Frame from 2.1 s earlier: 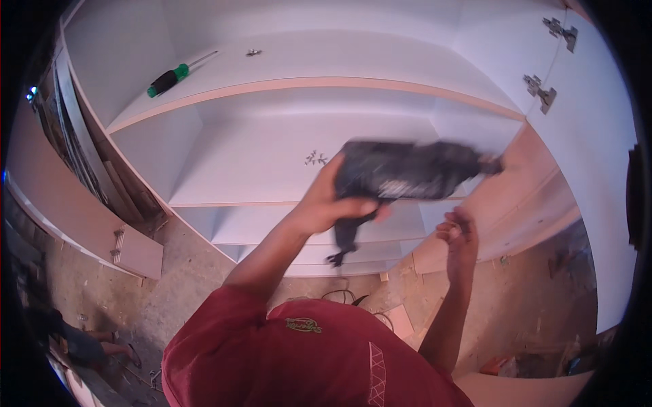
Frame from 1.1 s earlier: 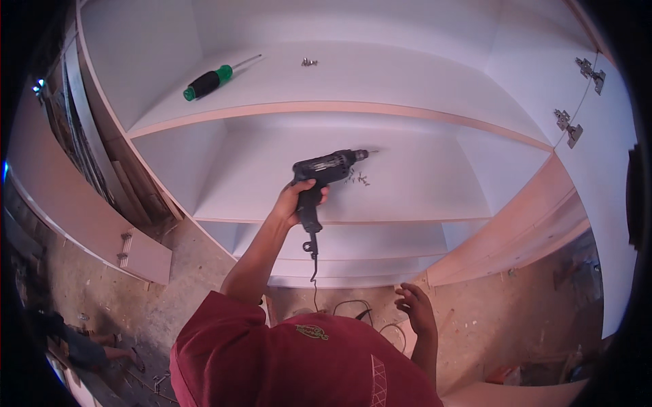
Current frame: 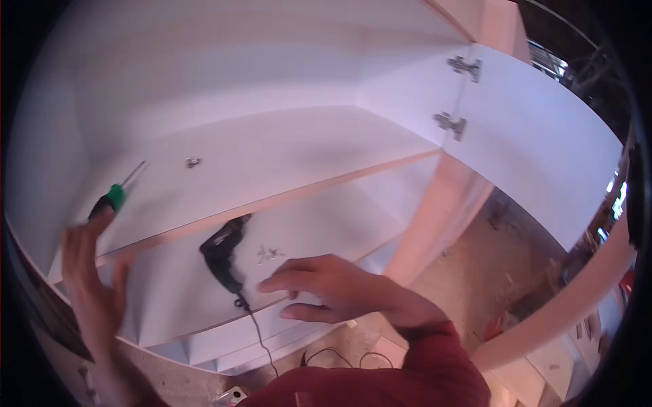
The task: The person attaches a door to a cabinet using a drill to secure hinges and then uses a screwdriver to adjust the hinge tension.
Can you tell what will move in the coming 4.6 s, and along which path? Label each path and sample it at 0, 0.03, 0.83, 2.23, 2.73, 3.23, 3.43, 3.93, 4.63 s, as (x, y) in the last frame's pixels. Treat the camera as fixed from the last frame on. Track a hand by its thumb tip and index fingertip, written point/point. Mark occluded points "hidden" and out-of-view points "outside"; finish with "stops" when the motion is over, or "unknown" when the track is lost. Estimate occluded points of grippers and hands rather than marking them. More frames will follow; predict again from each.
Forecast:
green and black screwdriver: (116, 194) (116, 194) (180, 129) (265, 139) (157, 161) (186, 161) (183, 164) (183, 165) (136, 193)
hinged wooden cabinet door: (535, 137) (535, 137) (535, 137) (510, 136) (419, 70) (404, 77) (404, 71) (406, 85) (390, 75)
left hand: (128, 249)/(103, 220) (131, 230)/(111, 203) (174, 155)/(162, 125) (260, 171)/(245, 140) (159, 195)/(145, 165) (187, 189)/(173, 162) (182, 193)/(168, 165) (185, 190)/(173, 166) (143, 228)/(129, 194)
right hand: (286, 314)/(265, 290) (294, 313)/(274, 289) (528, 226)/(527, 218) (430, 215)/(462, 199) (373, 190)/(386, 166) (343, 207)/(356, 169) (335, 193)/(349, 158) (318, 11)/(339, 2) (487, 101)/(488, 97)

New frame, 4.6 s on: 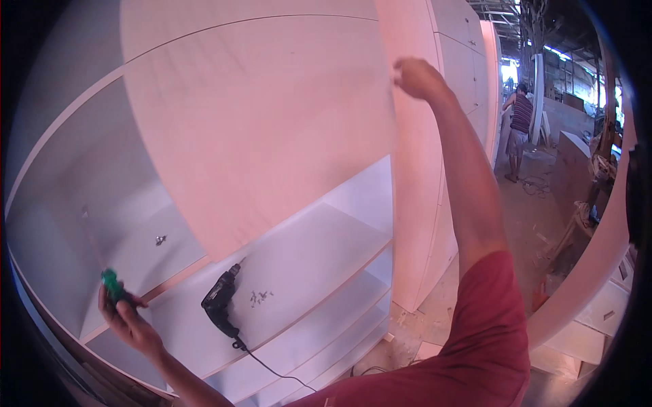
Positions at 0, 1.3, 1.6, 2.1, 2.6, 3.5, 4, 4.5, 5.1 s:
green and black screwdriver: (111, 281) (126, 335) (106, 401) outside outside (261, 402) (262, 385) (307, 391) outside
hinged wooden cabinet door: (270, 122) (270, 122) (270, 122) (270, 122) (270, 122) (270, 122) (270, 122) (270, 122) (280, 108)
left hand: (120, 302)/(109, 282) (133, 353)/(124, 343) (123, 395)/(110, 398) outside outside (260, 402)/(262, 403) (269, 388)/(259, 383) (316, 393)/(301, 391) outside
right hand: (393, 78)/(395, 73) (378, 159)/(383, 149) (367, 179)/(377, 163) (366, 190)/(372, 174) (374, 187)/(375, 178) (266, 260)/(256, 233) (224, 249)/(194, 239) (231, 241)/(195, 239) (216, 241)/(209, 237)

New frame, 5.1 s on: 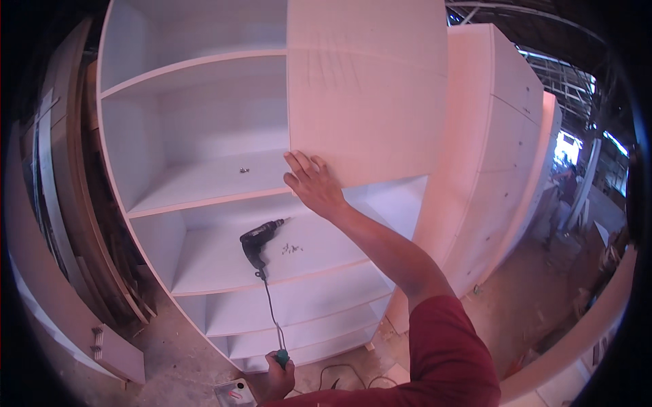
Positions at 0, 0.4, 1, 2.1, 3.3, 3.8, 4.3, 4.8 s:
green and black screwdriver: (283, 355) (275, 351) (353, 199) (405, 98) (408, 91) (396, 92) (403, 160) (402, 160)
hinged wooden cabinet door: (369, 117) (417, 141) (519, 152) (490, 151) stops
left hand: (291, 362)/(279, 355) (278, 358)/(272, 348) (345, 215)/(343, 195) (403, 104)/(396, 93) (405, 91)/(393, 88) (393, 97)/(384, 100) (398, 166)/(395, 157) (399, 168)/(395, 158)
right hand: (298, 182)/(295, 177) (369, 226)/(384, 217) (530, 233)/(530, 226) (429, 172)/(434, 166) stops

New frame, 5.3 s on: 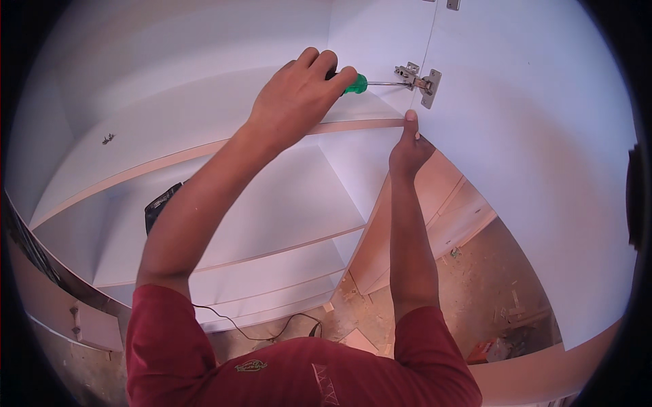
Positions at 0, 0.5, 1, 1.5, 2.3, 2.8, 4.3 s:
green and black screwdriver: (357, 84) (355, 86) (358, 81) (357, 84) (356, 85) (353, 88) outside
left hand: (322, 89)/(345, 75) (347, 97)/(335, 86) (355, 85)/(335, 91) (356, 89)/(335, 94) (342, 95)/(342, 75) (341, 101)/(335, 86) outside

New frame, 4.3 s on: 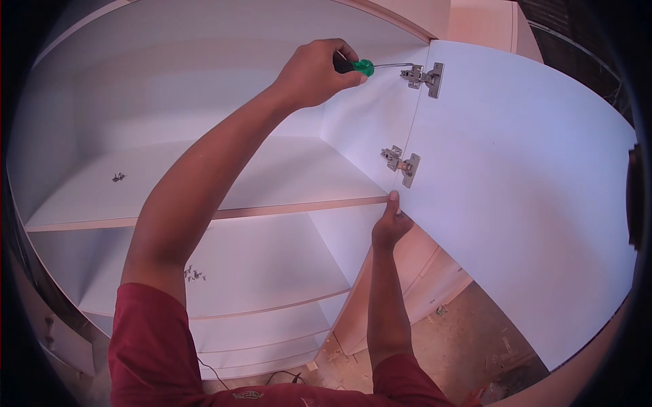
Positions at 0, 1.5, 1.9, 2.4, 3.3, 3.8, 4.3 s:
green and black screwdriver: (364, 67) (366, 51) (363, 50) (365, 52) (217, 169) (207, 169) (200, 180)
left hand: (361, 78)/(349, 64) (349, 61)/(356, 43) (359, 55)/(346, 43) (350, 62)/(347, 43) (224, 193)/(199, 185) (213, 194)/(190, 187) (199, 205)/(181, 190)

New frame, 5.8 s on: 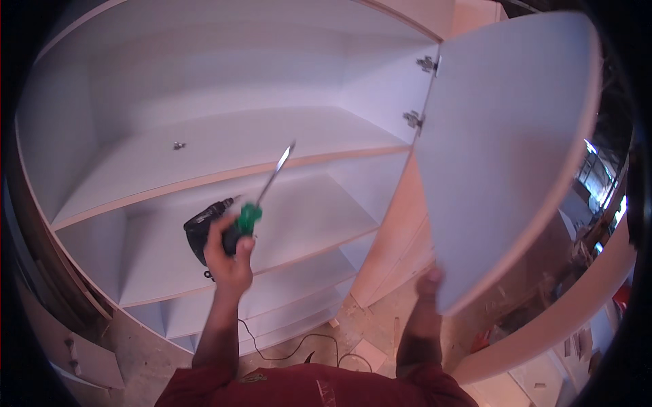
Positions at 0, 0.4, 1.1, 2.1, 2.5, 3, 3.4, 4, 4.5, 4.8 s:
green and black screwdriver: (250, 215) (230, 311) (244, 308) (261, 312) (318, 305) (354, 314) (316, 316) (296, 317) (300, 313) (275, 318)
hinged wooden cabinet door: (504, 153) (366, 74) (338, 75) (325, 78) stops
left hand: (248, 235)/(234, 219) (228, 322)/(223, 316) (241, 320)/(236, 313) (258, 324)/(254, 314) (312, 315)/(305, 305) (349, 321)/(344, 317) (314, 324)/(310, 323) (298, 325)/(295, 325) (301, 320)/(295, 321) (278, 327)/(274, 328)
right hand: (431, 263)/(457, 255) (293, 190)/(284, 181) (249, 196)/(248, 160) (327, 263)/(341, 246) (339, 348)/(345, 338) (340, 346)/(343, 344) (339, 273)/(338, 272) (401, 140)/(403, 141) (408, 103)/(412, 108) (434, 46)/(431, 52)

